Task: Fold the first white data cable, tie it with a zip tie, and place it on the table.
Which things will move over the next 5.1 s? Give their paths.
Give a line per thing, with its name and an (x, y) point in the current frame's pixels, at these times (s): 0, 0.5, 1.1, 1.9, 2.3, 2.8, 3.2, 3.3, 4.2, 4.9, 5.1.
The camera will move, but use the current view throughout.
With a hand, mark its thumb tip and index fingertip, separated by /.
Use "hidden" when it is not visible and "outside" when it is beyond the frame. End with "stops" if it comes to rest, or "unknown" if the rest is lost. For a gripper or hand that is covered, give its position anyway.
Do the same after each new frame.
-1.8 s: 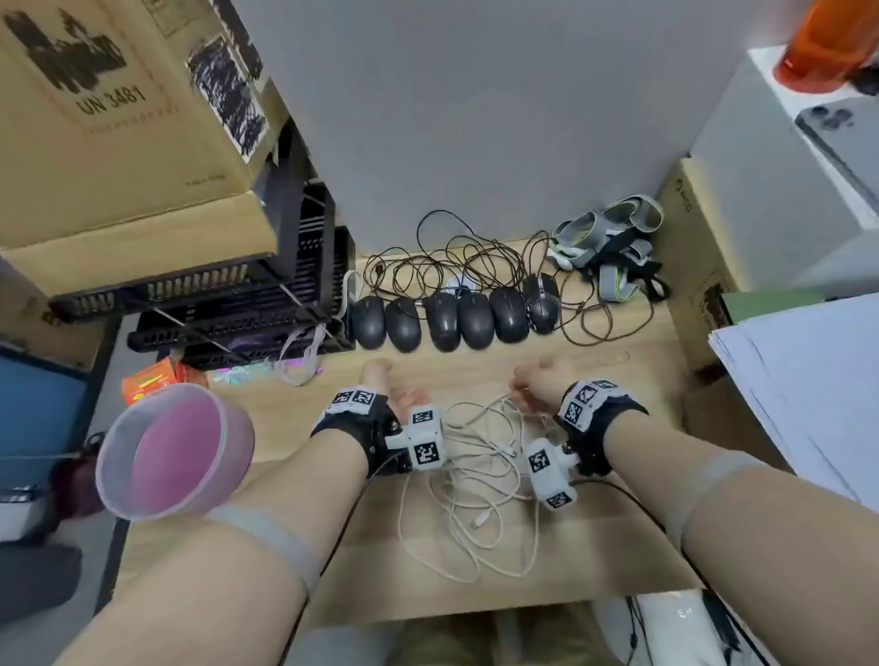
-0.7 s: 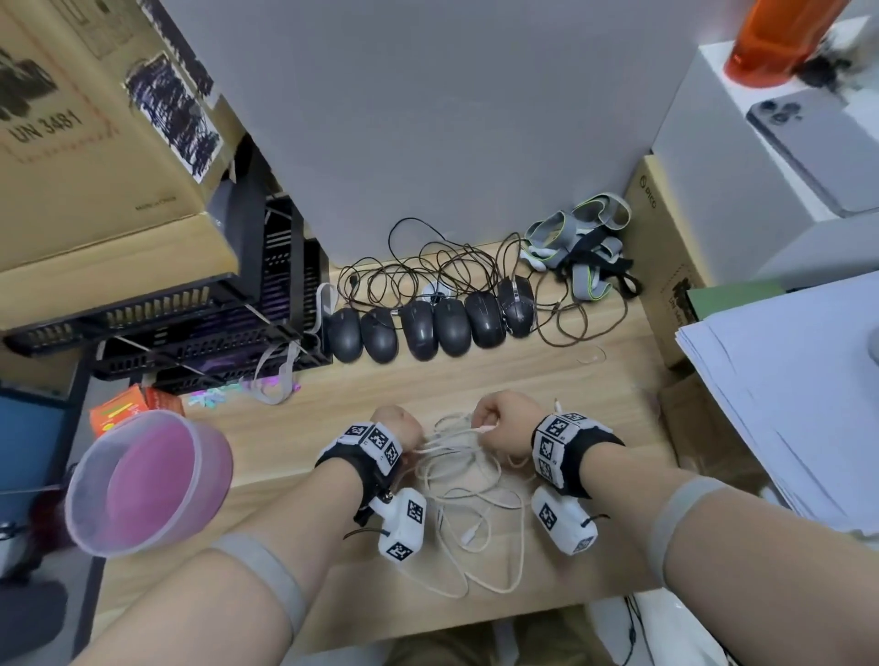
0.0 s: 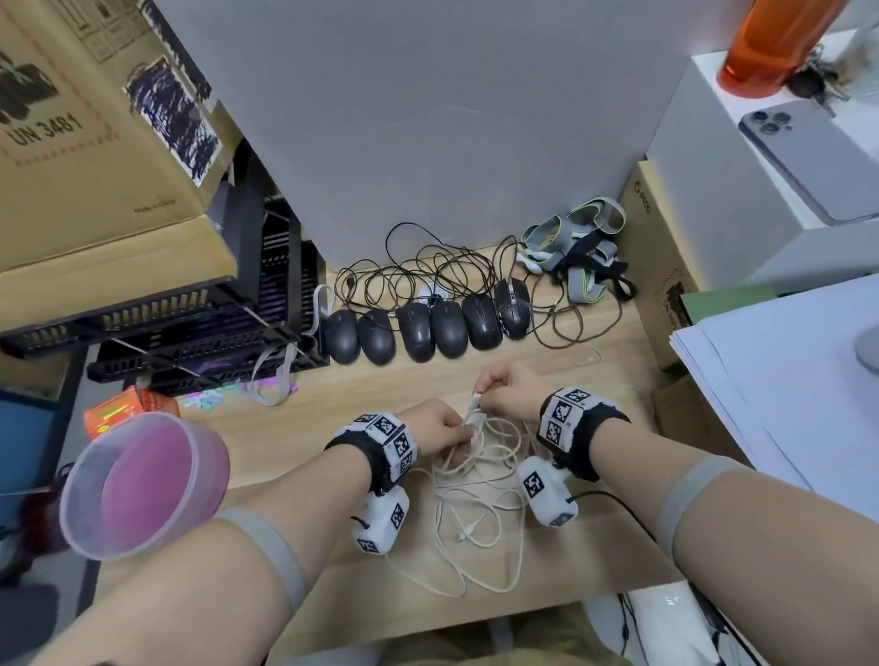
white data cable: (478, 437) (476, 418) (467, 420) (467, 430) (471, 425) (475, 424) (476, 424) (475, 424) (477, 426) (482, 420) (492, 418)
left hand: (474, 431)/(459, 454) (460, 386)/(455, 416) (422, 310)/(458, 334) (459, 366)/(470, 362) (463, 350)/(449, 366) (465, 350)/(459, 376) (448, 320)/(447, 342) (446, 332)/(453, 343) (459, 308)/(460, 344) (452, 321)/(451, 363) (451, 326)/(446, 363)
right hand: (483, 407)/(479, 400) (519, 348)/(508, 333) (451, 366)/(443, 374) (452, 360)/(459, 375) (465, 377)/(455, 379) (466, 357)/(463, 363) (463, 362)/(453, 376) (450, 355)/(447, 376) (452, 396)/(464, 408) (458, 376)/(457, 365) (470, 371)/(471, 390)

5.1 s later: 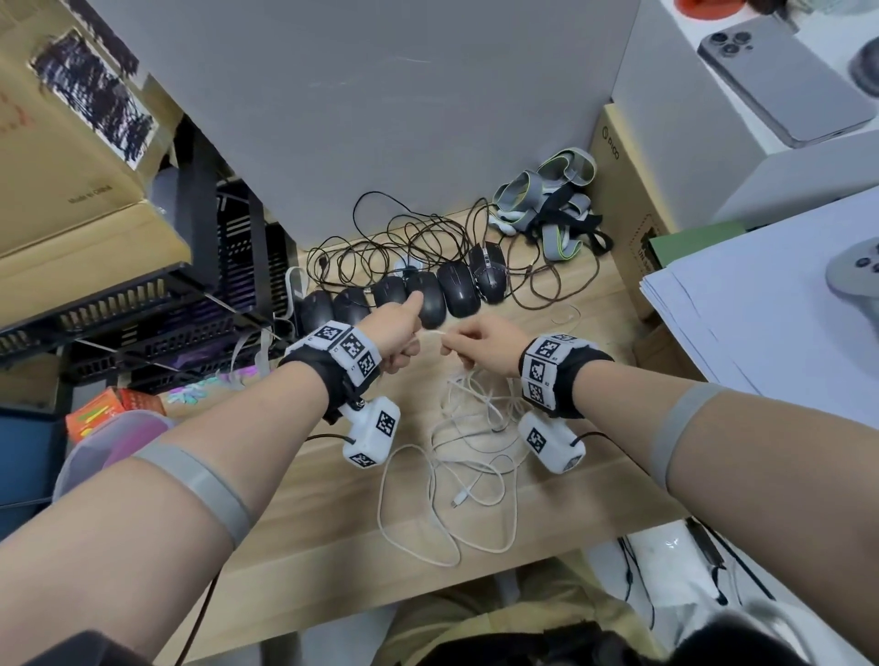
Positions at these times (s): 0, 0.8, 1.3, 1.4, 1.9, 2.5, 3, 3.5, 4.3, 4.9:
white data cable: (467, 382) (472, 371) (464, 313) (458, 300) (433, 254) (416, 289) (406, 340) (434, 356) (434, 329) (432, 293)
left hand: (420, 294)/(417, 331) (450, 308)/(429, 339) (429, 264)/(419, 288) (423, 252)/(413, 278) (414, 232)/(404, 260) (451, 287)/(426, 306) (402, 248)/(398, 278) (468, 292)/(440, 353) (463, 336)/(435, 347) (433, 294)/(417, 306)
right hand: (443, 338)/(446, 357) (455, 316)/(453, 326) (496, 362)/(500, 372) (495, 359)/(499, 371) (474, 351)/(477, 346) (428, 315)/(433, 335) (428, 384)/(439, 398) (432, 379)/(446, 357) (443, 344)/(465, 358) (498, 334)/(491, 345)

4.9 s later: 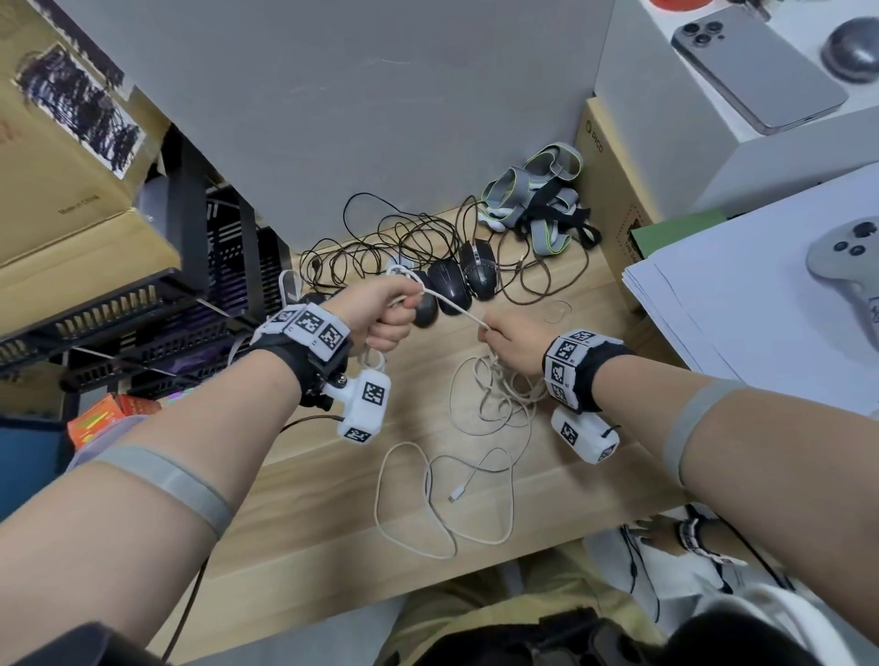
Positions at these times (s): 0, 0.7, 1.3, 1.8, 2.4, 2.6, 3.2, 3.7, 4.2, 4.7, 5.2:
white data cable: (419, 291) (337, 238) (383, 270) (381, 293) (383, 287) (381, 294) (391, 312) (403, 319) (398, 301) (395, 307) (381, 318)
left hand: (419, 292)/(402, 303) (329, 224)/(305, 241) (408, 255)/(383, 283) (419, 280)/(411, 293) (419, 263)/(410, 280) (396, 260)/(395, 276) (420, 257)/(405, 299) (440, 263)/(425, 326) (433, 290)/(408, 313) (417, 279)/(420, 311) (360, 253)/(378, 284)
right hand: (486, 329)/(480, 340) (503, 381)/(516, 346) (432, 294)/(432, 315) (394, 337)/(400, 352) (399, 335)/(406, 357) (398, 337)/(408, 356) (396, 356)/(417, 368) (404, 335)/(432, 330) (448, 315)/(470, 332) (414, 324)/(413, 326) (432, 384)/(431, 378)

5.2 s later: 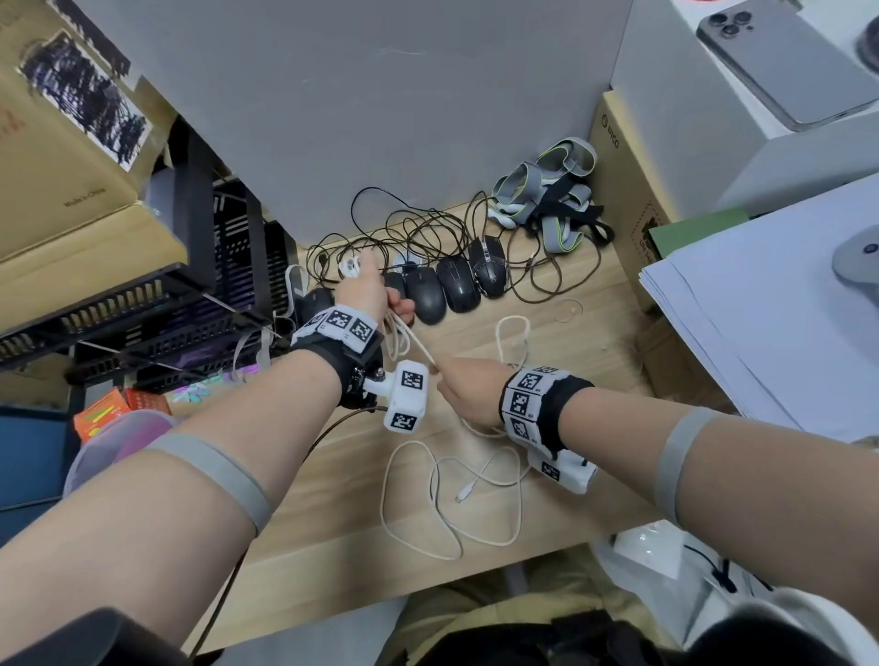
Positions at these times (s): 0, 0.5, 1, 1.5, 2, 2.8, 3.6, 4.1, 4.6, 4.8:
white data cable: (390, 316) (411, 320) (420, 312) (417, 308) (421, 295) (404, 299) (425, 312) (427, 326) (425, 315) (425, 305)
left hand: (369, 249)/(388, 281) (454, 271)/(439, 323) (467, 290)/(431, 335) (454, 297)/(423, 329) (433, 261)/(435, 291) (446, 273)/(418, 303) (483, 299)/(458, 313) (485, 344)/(454, 332) (465, 276)/(440, 314) (444, 253)/(437, 299)
right hand: (441, 384)/(440, 378) (401, 354)/(439, 367) (443, 322)/(464, 338) (483, 284)/(480, 291) (450, 384)/(449, 376) (430, 375)/(451, 382) (430, 336)/(459, 319) (443, 316)/(458, 320) (484, 277)/(491, 294) (466, 323)/(460, 333)

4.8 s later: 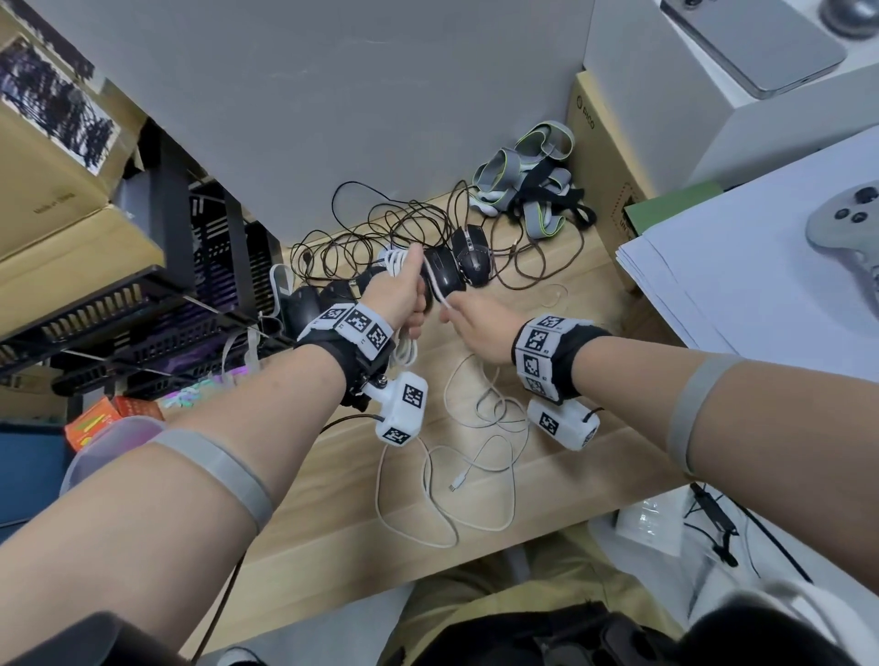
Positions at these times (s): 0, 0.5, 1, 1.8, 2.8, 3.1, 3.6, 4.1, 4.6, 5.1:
white data cable: (405, 295) (399, 298) (431, 304) (449, 357) (453, 326) (454, 311) (466, 316) (446, 298) (450, 312) (448, 317)
white zip tie: (555, 295) (555, 295) (555, 295) (555, 295) (555, 295) (530, 283) (469, 305) (462, 315) (461, 309) (453, 323)
left hand: (421, 242)/(416, 288) (412, 245)/(417, 277) (437, 267)/(440, 299) (443, 364)/(435, 361) (447, 317)/(435, 343) (455, 303)/(445, 328) (476, 300)/(457, 324) (440, 287)/(437, 312) (442, 295)/(443, 326) (439, 294)/(444, 335)
right hand: (447, 311)/(444, 321) (421, 329)/(423, 333) (432, 343)/(424, 339) (440, 367)/(452, 371) (560, 309)/(576, 316) (533, 296)/(527, 307) (463, 309)/(458, 313) (470, 327)/(472, 331) (470, 318)/(466, 315) (463, 329)/(460, 326)

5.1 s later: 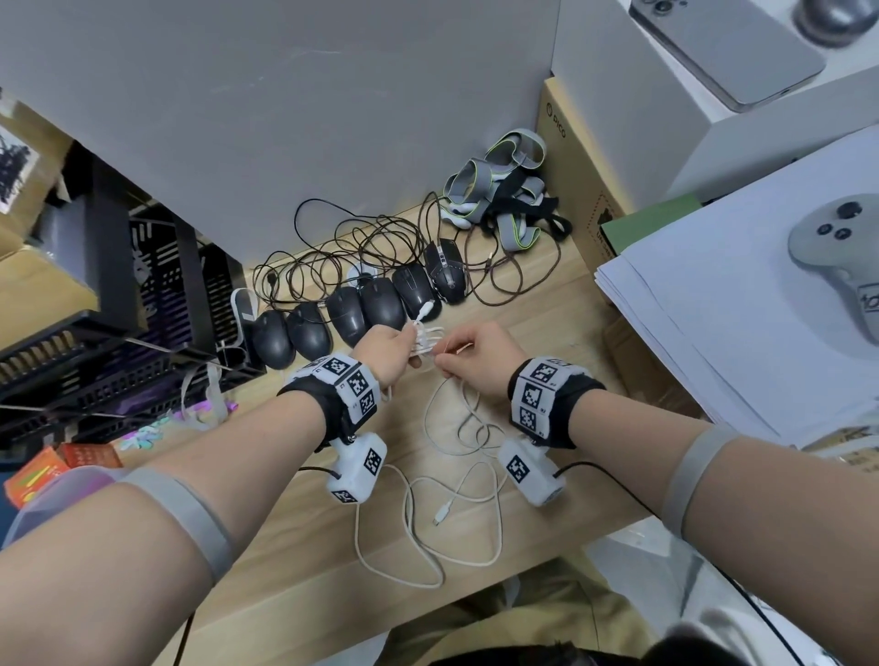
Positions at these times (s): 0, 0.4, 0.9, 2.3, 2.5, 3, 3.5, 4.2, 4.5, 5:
white data cable: (422, 343) (413, 355) (420, 348) (444, 383) (444, 382) (440, 377) (440, 375) (447, 383) (443, 382) (446, 361)
white zip tie: (427, 352) (416, 350) (426, 335) (432, 349) (431, 350) (438, 355) (438, 350) (442, 338) (435, 344) (443, 329)
left hand: (412, 320)/(419, 363) (406, 332)/(410, 369) (410, 341)/(414, 360) (422, 362)/(428, 387) (426, 355)/(428, 392) (429, 336)/(429, 392) (427, 335)/(428, 386) (432, 347)/(431, 393) (437, 338)/(427, 391) (435, 341)/(437, 371)
right hand: (439, 357)/(435, 353) (421, 360)/(422, 357) (423, 346)/(426, 344) (435, 361)/(431, 342) (437, 361)/(434, 350) (456, 367)/(455, 358) (450, 359)/(450, 351) (446, 345)/(442, 330) (441, 335)/(445, 334) (448, 307)/(449, 310)

